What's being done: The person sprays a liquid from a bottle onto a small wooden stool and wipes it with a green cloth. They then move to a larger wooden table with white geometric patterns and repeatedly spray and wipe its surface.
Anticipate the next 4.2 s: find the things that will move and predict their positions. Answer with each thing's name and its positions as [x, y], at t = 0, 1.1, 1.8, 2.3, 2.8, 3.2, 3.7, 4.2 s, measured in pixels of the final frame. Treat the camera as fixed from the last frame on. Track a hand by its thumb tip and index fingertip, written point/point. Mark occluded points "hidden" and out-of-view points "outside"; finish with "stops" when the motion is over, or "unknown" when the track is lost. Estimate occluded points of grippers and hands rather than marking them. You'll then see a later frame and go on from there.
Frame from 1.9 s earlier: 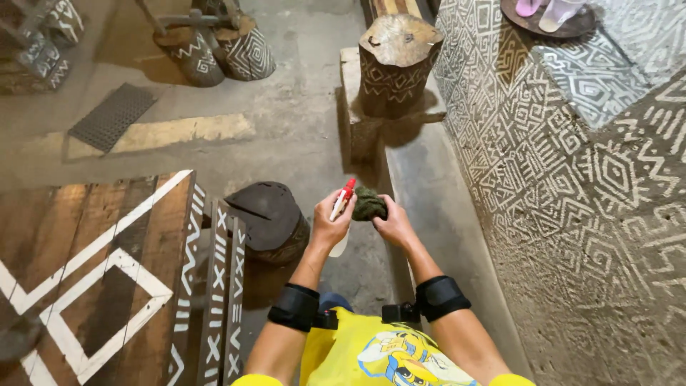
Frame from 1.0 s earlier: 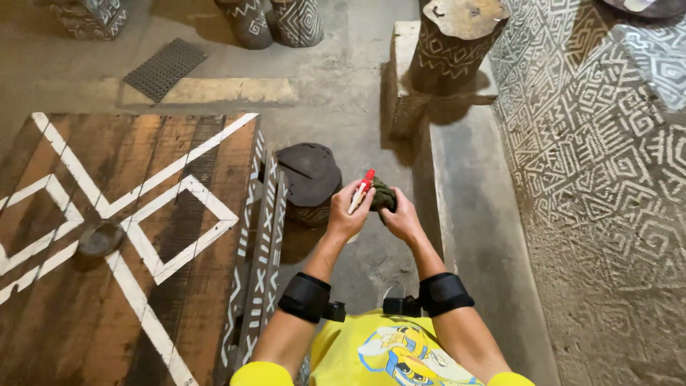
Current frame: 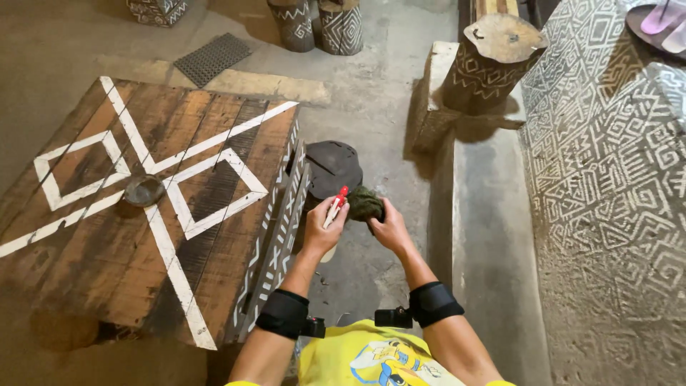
white spray bottle with red nozzle: [332, 217] [275, 259] [286, 306] [271, 354] [231, 364] [149, 365] [96, 359] [107, 341]
dark green cloth: [364, 205] [318, 243] [337, 284] [321, 323] [285, 317] [226, 319] [203, 319] [225, 300]
left hand: [347, 204]/[343, 201] [288, 246]/[287, 241] [303, 294]/[301, 290] [289, 339]/[288, 338] [246, 348]/[246, 346] [165, 347]/[166, 342] [108, 347]/[111, 341] [119, 328]/[122, 322]
right hand: [371, 216]/[373, 200] [321, 255]/[325, 242] [339, 297]/[347, 281] [325, 335]/[333, 317] [289, 330]/[296, 314] [228, 329]/[235, 313] [204, 330]/[215, 316] [226, 314]/[246, 291]

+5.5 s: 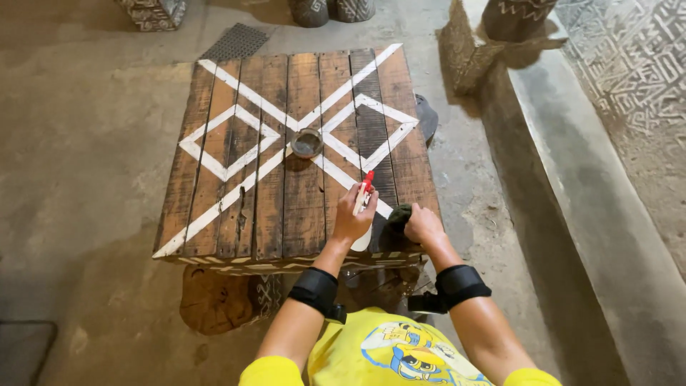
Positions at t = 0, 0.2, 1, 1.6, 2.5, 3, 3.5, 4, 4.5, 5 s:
white spray bottle with red nozzle: [362, 204] [362, 201] [350, 204] [355, 210] [359, 201] [359, 198] [350, 194] [356, 174] [358, 171] [361, 171]
dark green cloth: [400, 218] [402, 200] [397, 200] [412, 198] [404, 197] [402, 197] [405, 198] [406, 197] [397, 182] [394, 183]
left hand: [376, 192]/[370, 191] [376, 190]/[372, 188] [371, 189]/[358, 192] [382, 199]/[365, 201] [388, 193]/[368, 198] [386, 190]/[367, 188] [376, 182]/[357, 183] [381, 166]/[362, 162] [386, 166]/[370, 163] [389, 163]/[371, 159]
right hand: [412, 219]/[416, 211] [409, 208]/[423, 190] [407, 203]/[414, 195] [420, 210]/[427, 183] [413, 213]/[418, 185] [410, 213]/[417, 185] [414, 212]/[422, 185] [409, 211]/[423, 186] [402, 196]/[413, 171] [399, 193]/[414, 172]

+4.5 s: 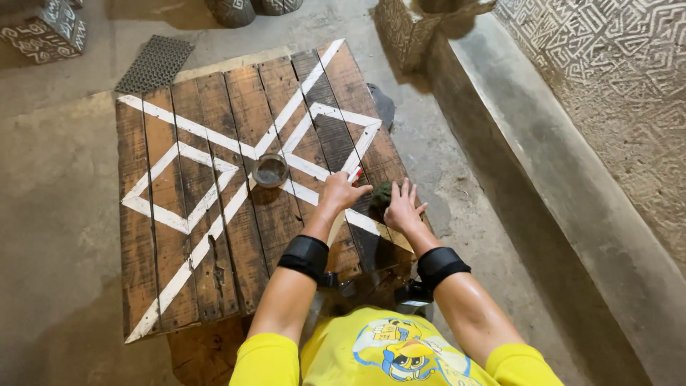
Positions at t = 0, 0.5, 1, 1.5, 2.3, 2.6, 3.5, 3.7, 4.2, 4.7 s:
white spray bottle with red nozzle: [343, 199] [345, 198] [345, 194] [344, 191] [339, 184] [334, 187] [289, 177] [291, 173] [293, 159] [298, 147]
dark green cloth: [383, 197] [380, 199] [377, 197] [379, 190] [384, 177] [382, 169] [349, 157] [334, 161] [326, 167] [346, 151]
left hand: [371, 189]/[352, 187] [373, 185]/[352, 182] [373, 181]/[353, 178] [372, 179]/[353, 176] [370, 175]/[346, 176] [366, 174]/[346, 175] [302, 162]/[296, 158] [301, 160]/[296, 156] [301, 146]/[297, 141] [308, 134]/[302, 133]
right hand: [391, 212]/[396, 182] [388, 209]/[397, 183] [383, 210]/[391, 180] [388, 191]/[390, 177] [391, 178]/[394, 171] [388, 167]/[393, 158] [346, 169]/[346, 141] [335, 175]/[329, 147] [336, 184]/[317, 161] [356, 161]/[349, 140]

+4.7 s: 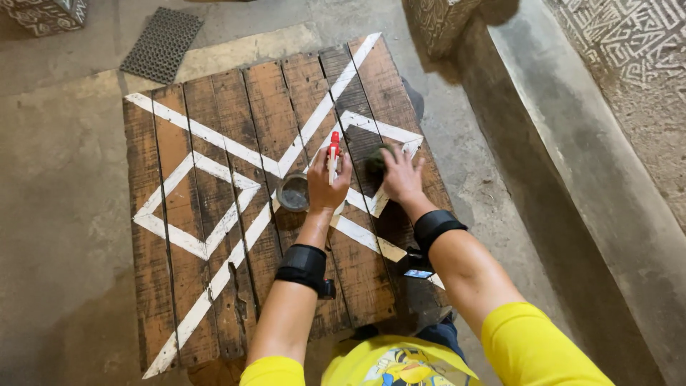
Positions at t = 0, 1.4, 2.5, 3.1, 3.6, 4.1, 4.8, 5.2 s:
white spray bottle with red nozzle: [333, 169] [338, 160] [326, 200] [339, 205] [342, 210] [327, 228] [356, 231] [368, 234]
dark green cloth: [381, 163] [392, 147] [363, 178] [371, 190] [425, 174] [401, 180] [378, 214] [431, 191]
left hand: [346, 155]/[339, 153] [349, 146]/[344, 146] [340, 181]/[335, 178] [351, 186]/[348, 183] [354, 191]/[352, 187] [339, 208]/[337, 203] [368, 211]/[365, 206] [381, 215]/[376, 210]
right hand: [391, 176]/[384, 150] [393, 161]/[395, 139] [366, 193]/[359, 166] [372, 202]/[373, 182] [425, 184]/[436, 163] [398, 196]/[397, 172] [384, 233]/[375, 207] [435, 209]/[436, 182]

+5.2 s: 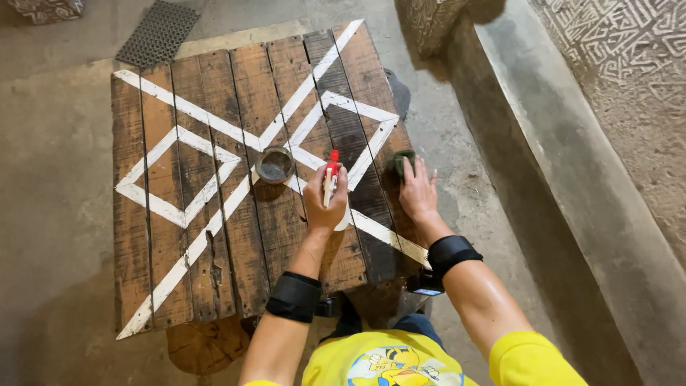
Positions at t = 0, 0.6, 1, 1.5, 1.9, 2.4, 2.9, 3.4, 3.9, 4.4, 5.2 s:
white spray bottle with red nozzle: [331, 189] [307, 207] [304, 214] [308, 214] [299, 213] [324, 210] [344, 220] [356, 244] [355, 277] [338, 288] [317, 302]
dark green cloth: [402, 164] [370, 176] [334, 206] [367, 186] [339, 187] [349, 192] [403, 172] [433, 186] [428, 200] [424, 217] [403, 227]
left hand: [343, 170]/[340, 167] [318, 188]/[317, 187] [314, 194]/[314, 191] [317, 195]/[317, 191] [308, 194]/[308, 191] [335, 191]/[333, 187] [356, 202]/[353, 198] [379, 225]/[369, 222] [390, 268]/[371, 259] [369, 284]/[352, 274] [354, 301]/[331, 292]
right hand: [405, 181]/[406, 156] [368, 192]/[366, 171] [338, 219]/[329, 203] [352, 214]/[363, 174] [336, 205]/[332, 180] [355, 212]/[341, 197] [402, 192]/[398, 169] [433, 192]/[441, 172] [432, 205]/[437, 187] [427, 223]/[435, 203] [406, 232]/[415, 213]

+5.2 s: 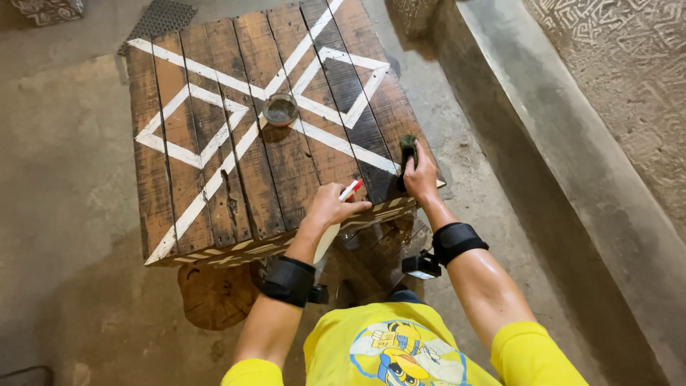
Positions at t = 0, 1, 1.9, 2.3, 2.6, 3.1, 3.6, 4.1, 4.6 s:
white spray bottle with red nozzle: [336, 212] [314, 153] [328, 134] [340, 133] [335, 135] [339, 142] [319, 148] [331, 148] [348, 150]
dark green cloth: [407, 152] [401, 130] [341, 134] [366, 120] [386, 108] [404, 118] [359, 133] [355, 148] [420, 130]
left hand: [369, 207]/[347, 205] [330, 135]/[322, 134] [337, 122]/[331, 118] [349, 121]/[338, 118] [344, 123]/[336, 121] [349, 130]/[345, 132] [330, 135]/[326, 134] [340, 134]/[334, 131] [356, 135]/[353, 132]
right hand: [410, 156]/[418, 139] [397, 142]/[411, 113] [353, 151]/[337, 135] [377, 133]/[361, 114] [395, 124]/[385, 102] [394, 136]/[406, 111] [364, 151]/[361, 122] [368, 169]/[350, 150] [424, 151]/[422, 122]

